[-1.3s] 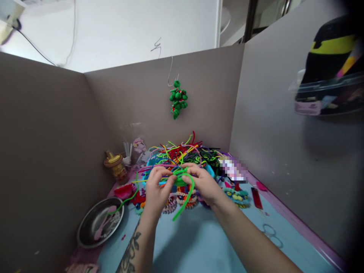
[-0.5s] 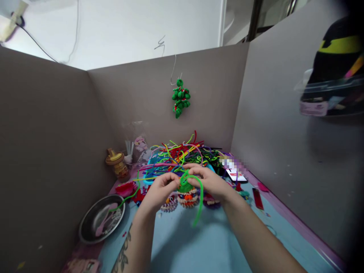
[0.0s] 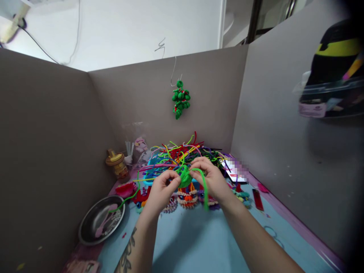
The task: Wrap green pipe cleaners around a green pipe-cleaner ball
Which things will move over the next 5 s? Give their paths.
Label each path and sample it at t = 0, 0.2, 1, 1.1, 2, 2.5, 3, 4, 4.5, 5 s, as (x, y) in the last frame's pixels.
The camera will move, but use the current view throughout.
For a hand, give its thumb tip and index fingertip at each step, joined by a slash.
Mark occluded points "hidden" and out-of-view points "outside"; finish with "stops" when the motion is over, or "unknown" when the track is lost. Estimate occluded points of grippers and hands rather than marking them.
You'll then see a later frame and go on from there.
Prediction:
green pipe-cleaner ball with a loose tail: (185, 178) (184, 177) (187, 185) (187, 185) (188, 184) (186, 176) (186, 177) (184, 178) (187, 186) (186, 187)
left hand: (180, 178)/(179, 182) (178, 177)/(178, 182) (183, 181)/(183, 183) (183, 181)/(184, 183) (184, 181)/(185, 183) (186, 181)/(182, 175) (184, 180)/(186, 180) (184, 183)/(185, 185) stops
right hand: (190, 170)/(190, 172) (191, 169)/(191, 171) (189, 179)/(189, 183) (189, 178)/(189, 183) (189, 176)/(184, 179) (192, 170)/(190, 172) (191, 173)/(189, 175) (187, 180)/(189, 183) (189, 179)/(190, 184) (186, 177)/(185, 179)

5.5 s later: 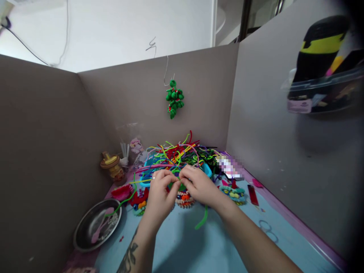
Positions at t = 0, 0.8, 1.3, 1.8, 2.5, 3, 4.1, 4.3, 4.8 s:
green pipe-cleaner ball with a loose tail: (181, 186) (171, 169) (168, 167) (173, 168) (179, 166) (174, 168) (176, 171) (177, 171) (177, 168)
left hand: (178, 181)/(180, 185) (168, 169)/(163, 163) (171, 172)/(160, 161) (174, 174)/(165, 161) (174, 173)/(166, 165) (171, 172)/(169, 168) (174, 175)/(173, 164) (174, 175)/(173, 163) (171, 172)/(168, 163)
right hand: (181, 178)/(180, 184) (179, 170)/(182, 176) (179, 174)/(184, 166) (191, 161)/(191, 163) (184, 167)/(188, 172) (179, 170)/(181, 174) (186, 166)/(185, 168) (186, 165)/(188, 167) (185, 164)/(188, 174)

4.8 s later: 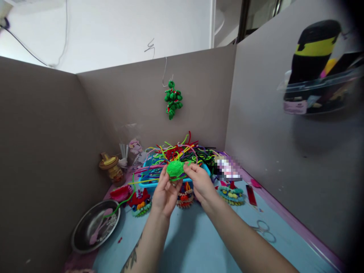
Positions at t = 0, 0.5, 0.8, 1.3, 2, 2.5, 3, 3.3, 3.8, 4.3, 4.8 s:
green pipe-cleaner ball with a loose tail: (176, 169) (173, 169) (168, 167) (173, 168) (175, 168) (174, 169) (173, 171) (172, 169) (171, 169) (172, 170) (167, 168)
left hand: (170, 173)/(167, 163) (172, 175)/(166, 166) (170, 174)/(160, 164) (169, 174)/(165, 165) (177, 176)/(169, 168) (176, 177)/(170, 170) (172, 175)/(168, 167) (171, 174)/(166, 169) (170, 174)/(163, 167) (173, 175)/(165, 167) (164, 172)/(157, 167)
right hand: (184, 165)/(186, 174) (181, 168)/(182, 174) (184, 168)/(185, 164) (179, 174)/(177, 172) (179, 176)/(179, 178) (180, 176)/(179, 181) (178, 177)/(174, 179) (178, 175)/(176, 178) (179, 175)/(176, 172) (179, 174)/(176, 176) (186, 171)/(182, 171)

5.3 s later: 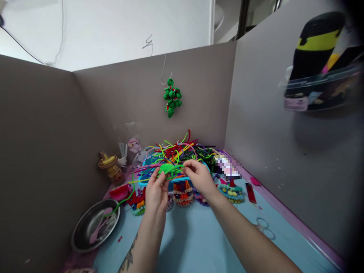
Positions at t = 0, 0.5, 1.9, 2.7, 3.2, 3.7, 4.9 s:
green pipe-cleaner ball with a loose tail: (167, 169) (172, 171) (169, 169) (169, 166) (169, 166) (170, 166) (177, 181)
left hand: (164, 173)/(159, 168) (166, 173)/(162, 168) (167, 172)/(160, 166) (171, 174)/(161, 169) (171, 174)/(162, 171) (171, 174)/(162, 170) (174, 180)/(169, 165)
right hand: (183, 168)/(182, 168) (180, 168)/(182, 169) (187, 171)/(184, 175) (176, 171)/(178, 172) (175, 171)/(178, 172) (175, 170)/(175, 173) (183, 172)/(183, 171)

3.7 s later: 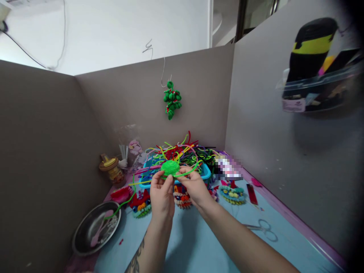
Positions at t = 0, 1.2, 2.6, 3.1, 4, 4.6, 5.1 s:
green pipe-cleaner ball with a loose tail: (170, 168) (178, 183) (180, 184) (181, 185) (182, 188) (180, 184) (179, 181)
left hand: (171, 176)/(162, 172) (174, 182)/(170, 167) (179, 186)/(178, 184) (175, 185)/(178, 183) (175, 190)/(179, 192) (175, 191)/(181, 192) (176, 181)/(177, 183)
right hand: (175, 172)/(176, 175) (184, 173)/(183, 173) (181, 183)/(184, 182) (177, 185)/(185, 180) (182, 191)/(182, 181) (181, 193)/(180, 181) (181, 180)/(180, 174)

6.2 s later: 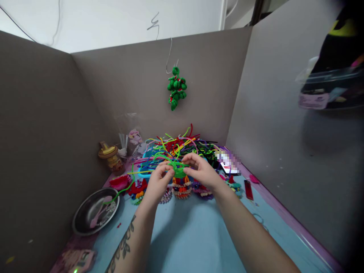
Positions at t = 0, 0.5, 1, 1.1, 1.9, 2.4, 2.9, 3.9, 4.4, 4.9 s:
green pipe-cleaner ball with a loose tail: (179, 171) (178, 171) (180, 175) (181, 173) (180, 175) (180, 178) (177, 179) (178, 178) (183, 177) (182, 178)
left hand: (174, 169)/(174, 174) (175, 168)/(175, 174) (177, 175)/(178, 177) (176, 175)/(178, 175) (180, 177)/(178, 169) (174, 168)/(172, 172) (174, 168)/(171, 173) (173, 167)/(168, 175) (171, 167)/(171, 172) (176, 170)/(171, 177)
right hand: (183, 170)/(182, 163) (180, 173)/(181, 174) (179, 172)/(182, 174) (179, 172)/(183, 173) (179, 170)/(182, 172) (179, 171)/(183, 175) (178, 176)/(182, 178) (178, 178)/(183, 177) (185, 178)/(190, 177) (184, 179)/(189, 179)

